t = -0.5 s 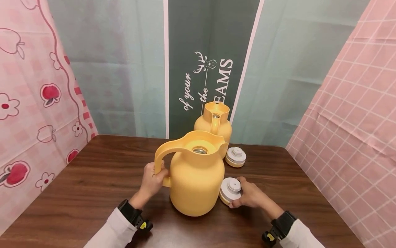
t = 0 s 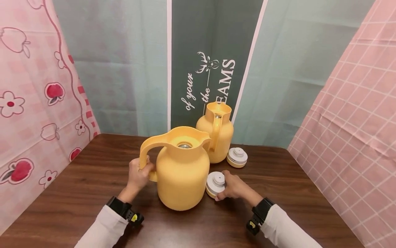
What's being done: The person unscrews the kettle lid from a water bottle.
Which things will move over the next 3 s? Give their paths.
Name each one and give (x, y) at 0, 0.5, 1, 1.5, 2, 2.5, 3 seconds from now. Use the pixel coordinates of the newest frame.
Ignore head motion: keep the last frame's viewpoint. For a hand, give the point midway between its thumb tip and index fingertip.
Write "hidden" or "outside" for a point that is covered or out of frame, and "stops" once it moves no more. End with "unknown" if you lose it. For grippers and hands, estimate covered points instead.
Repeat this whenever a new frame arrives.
yellow thermos jug: (182, 169) (171, 160) (158, 148) (152, 139) (152, 134) stops
white and yellow lid: (216, 185) (203, 176) (193, 171) (184, 165) (182, 158) (183, 152) (183, 152)
left hand: (152, 168) (141, 161) (130, 156) (129, 151) (135, 143) stops
right hand: (223, 188) (210, 181) (200, 175) (191, 170) (187, 164) (180, 166) (180, 169)

